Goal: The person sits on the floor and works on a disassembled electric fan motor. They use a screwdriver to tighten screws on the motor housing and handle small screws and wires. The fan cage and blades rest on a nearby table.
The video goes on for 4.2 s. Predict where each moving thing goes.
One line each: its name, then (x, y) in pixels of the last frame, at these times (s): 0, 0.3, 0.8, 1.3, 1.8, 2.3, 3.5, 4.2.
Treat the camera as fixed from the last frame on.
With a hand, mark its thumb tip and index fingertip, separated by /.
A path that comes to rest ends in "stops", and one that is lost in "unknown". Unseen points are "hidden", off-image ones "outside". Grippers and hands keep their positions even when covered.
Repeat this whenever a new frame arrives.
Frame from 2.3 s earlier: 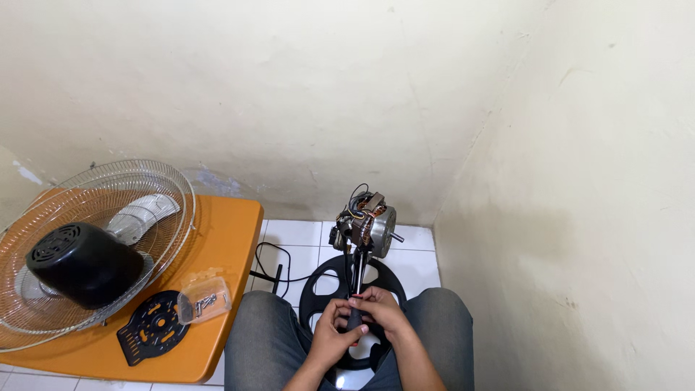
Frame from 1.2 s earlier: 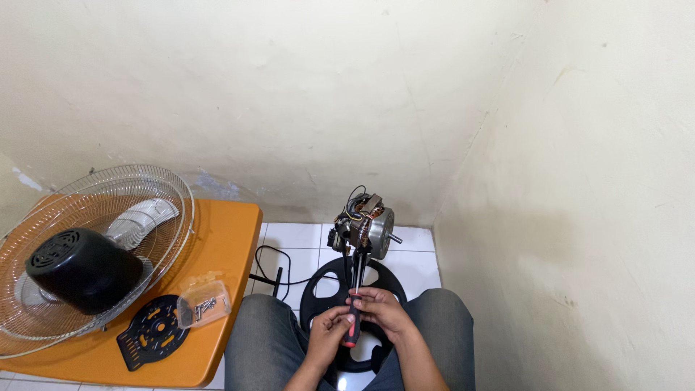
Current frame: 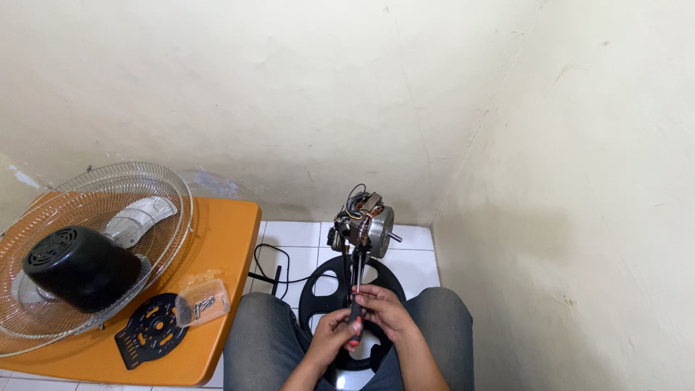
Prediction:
left hand: (359, 323)/(363, 317) (352, 321)/(351, 309) (357, 321)/(355, 307) (360, 326)/(354, 306) (360, 326)/(356, 306) (363, 326)/(357, 306) (360, 327)/(359, 305) (355, 324)/(354, 313)

